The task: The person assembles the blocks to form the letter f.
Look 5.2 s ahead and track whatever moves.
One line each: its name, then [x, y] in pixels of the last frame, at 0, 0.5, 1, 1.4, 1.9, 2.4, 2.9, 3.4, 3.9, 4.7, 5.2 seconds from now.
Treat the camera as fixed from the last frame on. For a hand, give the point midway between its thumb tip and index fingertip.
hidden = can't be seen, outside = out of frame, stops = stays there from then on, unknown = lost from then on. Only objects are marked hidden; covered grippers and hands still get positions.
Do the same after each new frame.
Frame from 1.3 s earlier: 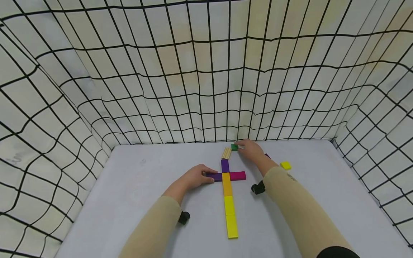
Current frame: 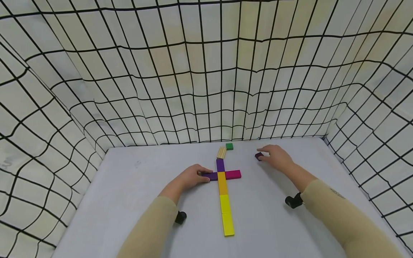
small dark purple square block: [259, 156] [260, 156] [259, 156] [259, 157] [252, 153] [245, 150] [239, 148] stops
right hand: [250, 154] [251, 156] [250, 156] [251, 156] [244, 154] [236, 150] [230, 148] stops

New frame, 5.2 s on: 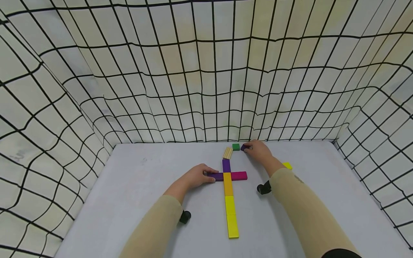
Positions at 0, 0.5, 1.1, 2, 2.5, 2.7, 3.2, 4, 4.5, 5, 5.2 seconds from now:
small yellow square block: [288, 166] [288, 166] [288, 166] [288, 166] [288, 166] [287, 166] [287, 166] [276, 162] [263, 157] [255, 155] [253, 154]
right hand: [236, 148] [237, 147] [243, 147] [267, 156] [273, 162] [274, 164] [276, 166] [266, 162] [253, 156] [244, 155] [243, 154]

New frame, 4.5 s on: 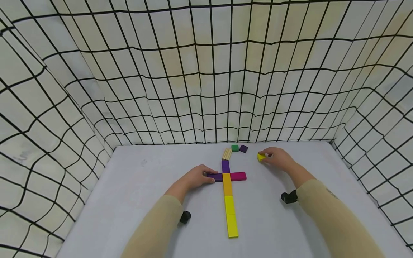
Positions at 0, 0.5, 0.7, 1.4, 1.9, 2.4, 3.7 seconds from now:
small yellow square block: [261, 157] [253, 155] [251, 154] [249, 154] stops
right hand: [252, 157] [243, 156] [242, 155] [240, 154] [239, 151] stops

